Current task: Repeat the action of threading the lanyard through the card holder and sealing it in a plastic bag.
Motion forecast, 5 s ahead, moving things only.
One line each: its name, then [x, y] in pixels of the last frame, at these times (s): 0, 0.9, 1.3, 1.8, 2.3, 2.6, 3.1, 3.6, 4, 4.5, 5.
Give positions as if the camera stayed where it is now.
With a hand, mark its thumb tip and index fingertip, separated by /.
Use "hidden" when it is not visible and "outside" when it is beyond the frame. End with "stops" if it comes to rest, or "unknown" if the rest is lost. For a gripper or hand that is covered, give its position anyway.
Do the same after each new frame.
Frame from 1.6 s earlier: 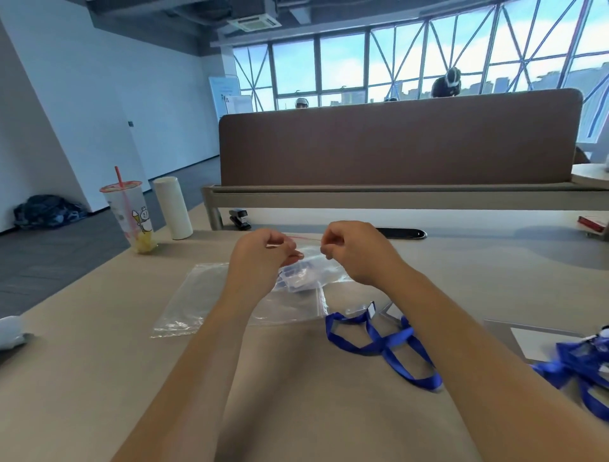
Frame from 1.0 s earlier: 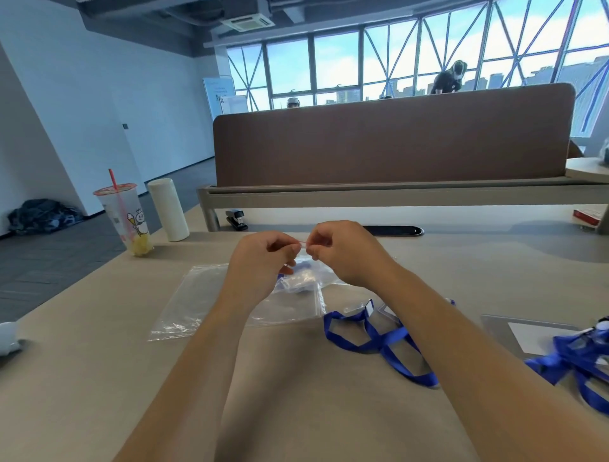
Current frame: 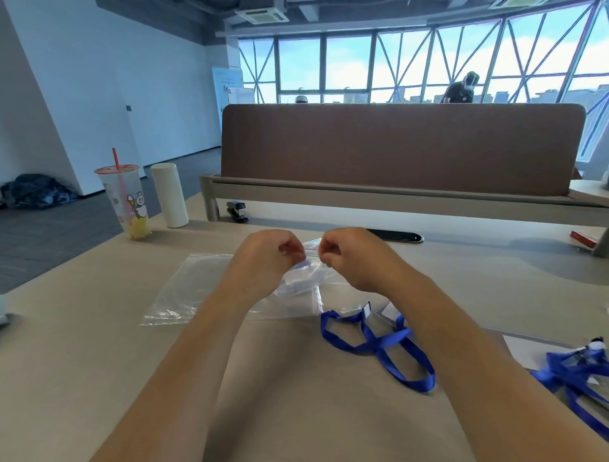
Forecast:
clear zip bag with packed badge: [306, 272] [306, 273] [302, 264] [322, 257] [319, 257] [319, 252] [321, 242] [375, 181] outside hidden outside
left hand: [302, 255]/[299, 252] [300, 254]/[302, 255] [285, 243]/[284, 237] [316, 237]/[313, 229] [312, 221]/[313, 223] [285, 217]/[276, 224] [264, 193]/[270, 196] [299, 77]/[304, 79] [441, 56]/[447, 69] outside outside
right hand: [322, 252]/[318, 253] [317, 254]/[312, 253] [340, 242]/[337, 245] [333, 229]/[333, 230] [354, 216]/[353, 222] [381, 199]/[382, 208] [396, 181]/[388, 189] [461, 76]/[450, 83] outside unknown

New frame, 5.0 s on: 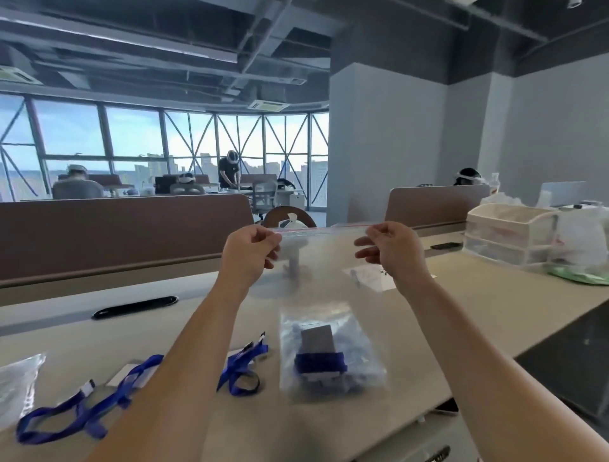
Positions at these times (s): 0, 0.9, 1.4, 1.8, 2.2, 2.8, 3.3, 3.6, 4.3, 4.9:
clear zip bag with packed badge: [326, 307] [325, 347] [327, 352] [327, 352] [321, 339] stops
clear card holder with white card: [135, 375] [135, 375] [135, 375] [135, 375] [135, 375] [135, 375] [140, 375] [142, 363] [99, 342] [70, 351]
blue lanyard: [86, 414] [86, 414] [86, 414] [86, 414] [86, 414] [86, 414] [86, 414] [86, 414] [86, 414] [93, 430]
left hand: [276, 236]/[277, 243] [284, 299]/[285, 303] [281, 306]/[283, 313] [281, 306]/[282, 304] [271, 297]/[267, 298] [149, 365]/[147, 355] [127, 384]/[118, 368] [122, 362]/[113, 349] [70, 336]/[72, 337] [41, 356]/[55, 344]
right hand: [370, 228]/[367, 233] [345, 299]/[345, 305] [345, 302]/[346, 306] [344, 306]/[348, 303] [324, 285]/[328, 282] [185, 360]/[191, 351] [139, 391]/[162, 366] [147, 365]/[157, 344] [118, 325]/[125, 313] [104, 393]/[115, 382]

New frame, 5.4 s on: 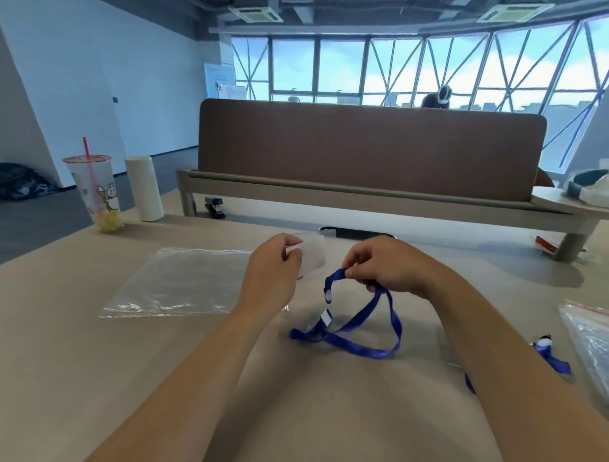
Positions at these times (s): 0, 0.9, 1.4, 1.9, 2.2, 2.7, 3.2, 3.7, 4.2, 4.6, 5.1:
clear card holder with white card: [308, 253] [338, 295] [345, 312] [306, 253] [301, 245] [302, 258] [332, 282] [298, 242] [300, 252] [327, 288] [332, 287]
blue lanyard: [357, 322] [374, 328] [378, 334] [367, 316] [341, 308] [320, 278] [327, 274] [293, 249] [297, 260] [315, 280] [321, 286]
left hand: [294, 242]/[300, 237] [326, 257]/[339, 268] [335, 282]/[339, 279] [292, 239]/[296, 231] [283, 234]/[281, 231] [292, 243]/[299, 244] [322, 259]/[330, 254] [277, 233]/[280, 226] [283, 241]/[285, 240] [308, 261]/[314, 254] [320, 264]/[323, 260]
right hand: [346, 271]/[344, 276] [342, 251]/[337, 251] [345, 267]/[343, 266] [329, 273]/[326, 282] [311, 288]/[298, 295] [335, 271]/[328, 279] [350, 242]/[339, 244] [316, 285]/[306, 281] [321, 268]/[321, 269] [327, 263]/[323, 266] [325, 258]/[329, 258]

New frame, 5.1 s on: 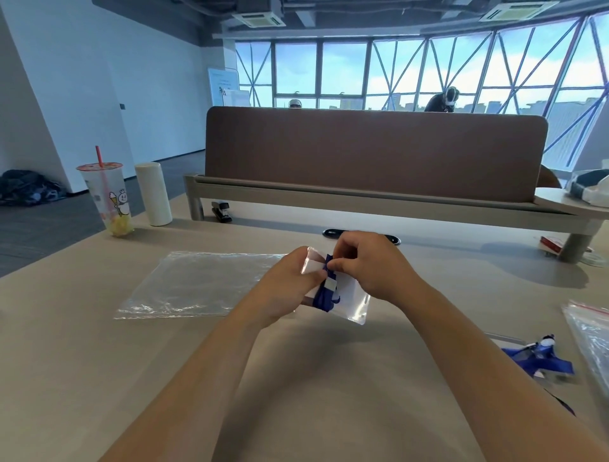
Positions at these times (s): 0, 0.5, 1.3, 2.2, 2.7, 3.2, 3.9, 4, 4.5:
clear card holder with white card: [337, 289] [338, 291] [336, 286] [339, 278] [362, 259] [360, 270] [348, 276] [349, 274] [328, 294]
blue lanyard: [326, 288] [326, 288] [325, 287] [327, 276] [353, 259] [347, 273] [340, 269] [341, 267] [319, 287]
clear zip bag with red seal: [206, 284] [206, 284] [206, 284] [238, 280] [262, 265] [262, 266] [275, 271] [276, 271] [265, 271]
left hand: [325, 266]/[328, 262] [331, 281]/[319, 255] [281, 303]/[284, 302] [289, 283]/[288, 284] [319, 275]/[309, 274] [307, 267]/[304, 271] [328, 276]/[326, 279] [329, 275]/[328, 280] [320, 259]/[317, 267]
right hand: [329, 260]/[333, 260] [334, 264]/[336, 260] [334, 265]/[341, 268] [337, 252]/[344, 252] [363, 232]/[371, 236] [352, 246]/[360, 247] [349, 245]/[362, 248] [351, 242]/[365, 247] [325, 259]/[337, 261]

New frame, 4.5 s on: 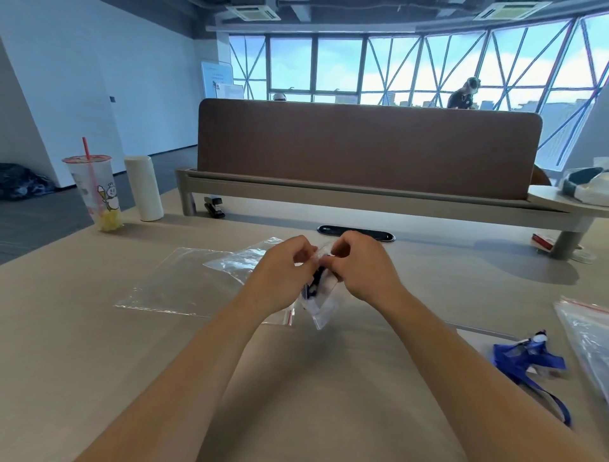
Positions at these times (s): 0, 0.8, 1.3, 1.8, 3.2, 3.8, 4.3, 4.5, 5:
clear card holder with white card: [323, 291] [318, 279] [309, 282] [307, 293] [311, 276] [313, 285] [305, 283] stops
blue lanyard: [313, 284] [314, 268] [314, 280] [307, 296] [310, 276] [311, 286] [304, 283] stops
clear zip bag with red seal: [259, 267] [254, 266] [258, 262] [284, 274] [307, 264] [309, 275] [299, 268] [300, 268] [309, 276]
left hand: [315, 255]/[311, 263] [309, 255]/[308, 261] [308, 250]/[304, 255] [276, 308]/[273, 305] [290, 231]/[287, 230] [291, 239]/[295, 242] [265, 228]/[267, 235] [267, 232]/[263, 225] [297, 246]/[295, 245]
right hand: [320, 255]/[332, 257] [333, 260]/[335, 258] [342, 257]/[350, 245] [350, 270]/[339, 273] [327, 243]/[326, 246] [308, 243]/[306, 242] [336, 252]/[337, 256] [345, 252]/[345, 258] [329, 248]/[331, 252]

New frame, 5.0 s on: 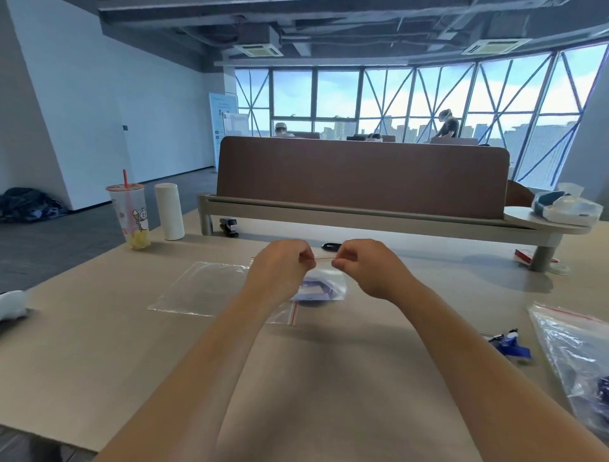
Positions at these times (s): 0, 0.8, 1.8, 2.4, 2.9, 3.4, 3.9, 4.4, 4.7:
clear card holder with white card: [316, 289] [325, 289] [350, 285] [555, 348] outside outside outside outside outside
blue lanyard: [315, 290] [325, 289] [351, 282] [554, 354] outside outside outside outside outside
clear zip bag with red seal: [319, 280] [321, 270] [352, 229] [602, 267] outside outside outside outside outside
left hand: [308, 258]/[307, 257] [280, 237]/[284, 241] [308, 160]/[314, 161] [479, 136]/[491, 151] outside outside [563, 297]/[563, 306] [544, 309]/[547, 311] [546, 302]/[545, 295]
right hand: [334, 259]/[336, 262] [377, 234]/[368, 237] [414, 166]/[405, 171] outside outside outside outside outside outside

